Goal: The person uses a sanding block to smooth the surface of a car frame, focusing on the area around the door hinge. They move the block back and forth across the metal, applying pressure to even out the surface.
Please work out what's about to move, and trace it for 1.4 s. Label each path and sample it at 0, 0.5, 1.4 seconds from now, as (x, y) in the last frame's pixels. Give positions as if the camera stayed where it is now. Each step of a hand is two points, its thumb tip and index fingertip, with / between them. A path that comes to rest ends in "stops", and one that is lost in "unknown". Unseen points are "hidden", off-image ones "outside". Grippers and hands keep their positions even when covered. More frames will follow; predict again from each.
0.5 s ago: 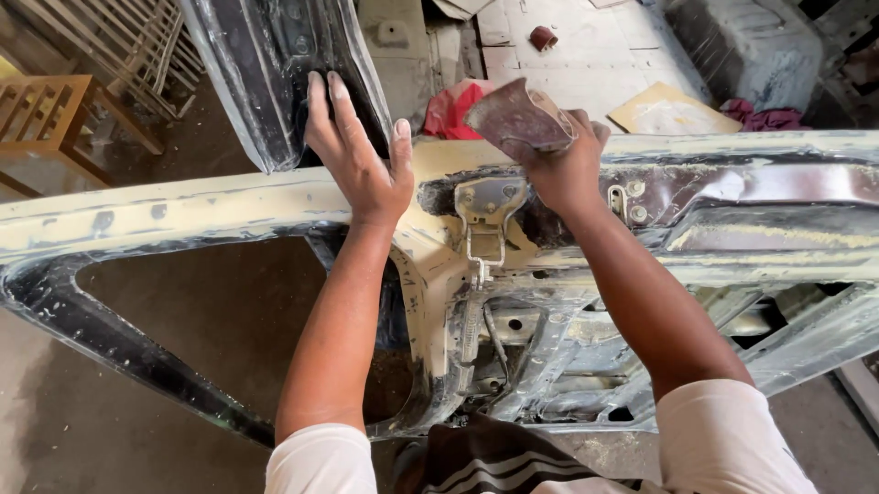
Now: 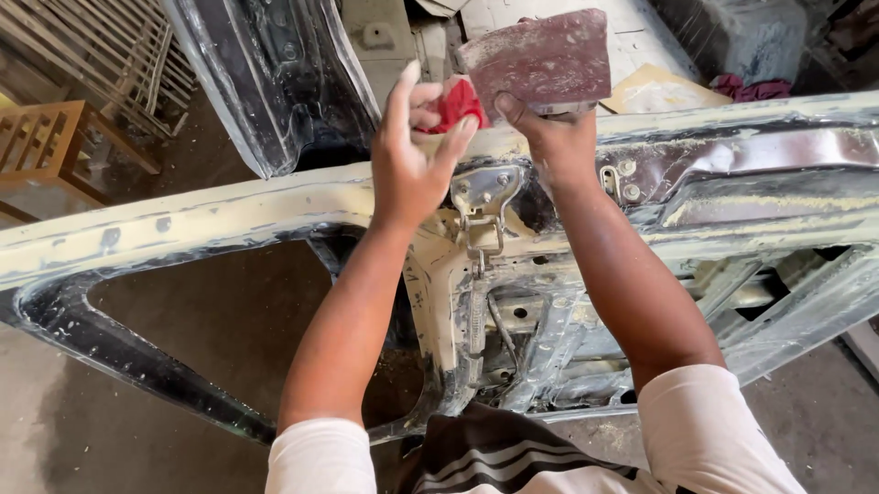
maroon sandpaper sheet: (538, 63) (508, 94) (499, 129)
left hand: (465, 116)/(419, 59) (474, 116)/(468, 108) (446, 107)/(452, 115)
right hand: (504, 102)/(524, 70) (501, 121)/(506, 100) (512, 136)/(499, 121)

